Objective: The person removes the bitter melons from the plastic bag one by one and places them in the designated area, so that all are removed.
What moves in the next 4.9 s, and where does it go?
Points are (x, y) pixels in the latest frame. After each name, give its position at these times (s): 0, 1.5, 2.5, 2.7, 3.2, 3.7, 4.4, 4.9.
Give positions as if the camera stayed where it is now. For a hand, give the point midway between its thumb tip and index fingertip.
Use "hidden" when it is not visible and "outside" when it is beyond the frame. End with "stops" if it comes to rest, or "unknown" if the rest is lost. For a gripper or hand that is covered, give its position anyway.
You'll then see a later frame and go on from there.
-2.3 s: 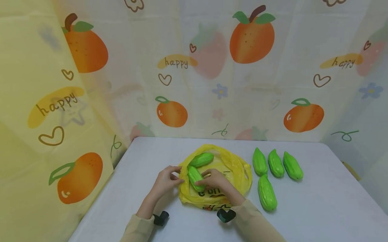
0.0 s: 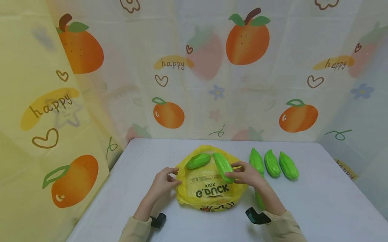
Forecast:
green bitter melon: (224, 167) (251, 166) (269, 169) (271, 170) (276, 176) (278, 180) (280, 188) (281, 191)
right hand: (224, 170) (251, 169) (269, 172) (272, 173) (277, 178) (279, 183) (281, 189) (282, 192)

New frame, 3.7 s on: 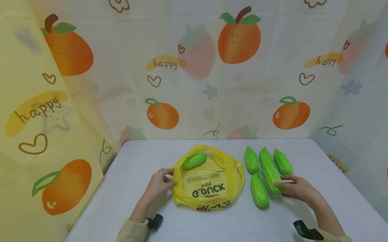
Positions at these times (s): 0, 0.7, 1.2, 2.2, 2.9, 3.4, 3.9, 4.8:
green bitter melon: (273, 177) (275, 185) (276, 188) stops
right hand: (273, 181) (276, 186) (277, 188) (275, 189) (275, 189) (280, 184) (278, 175) (251, 163)

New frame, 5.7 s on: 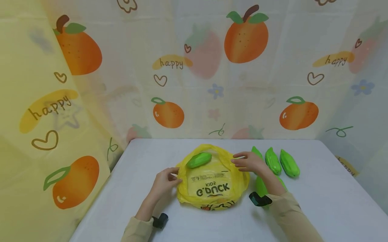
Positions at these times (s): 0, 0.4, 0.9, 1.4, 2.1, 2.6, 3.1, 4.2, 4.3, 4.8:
right hand: (229, 159) (219, 157) (212, 156) (208, 157) (202, 157) (202, 157) (199, 157) (194, 160) (195, 160) (203, 158)

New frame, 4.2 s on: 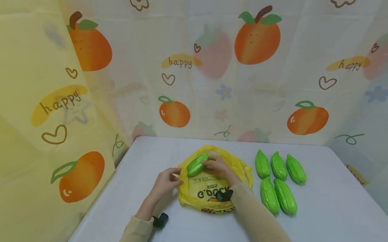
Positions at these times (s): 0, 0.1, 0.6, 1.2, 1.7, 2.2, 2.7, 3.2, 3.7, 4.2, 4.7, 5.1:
green bitter melon: (198, 165) (199, 165) (206, 166) (210, 167) (213, 165) (217, 164) (225, 164) (238, 163) (252, 165) (265, 168) (278, 171) (288, 175)
right hand: (198, 161) (200, 160) (208, 159) (211, 158) (214, 155) (218, 154) (227, 153) (240, 151) (253, 153) (266, 156) (277, 160) (287, 162)

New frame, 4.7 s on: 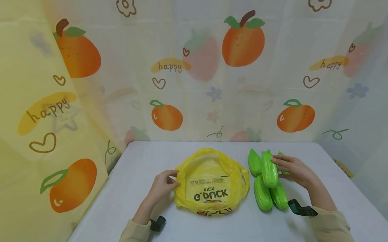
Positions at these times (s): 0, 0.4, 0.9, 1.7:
green bitter melon: (269, 169) (279, 171) (290, 177) (296, 192)
right hand: (268, 158) (278, 160) (287, 165) (292, 177)

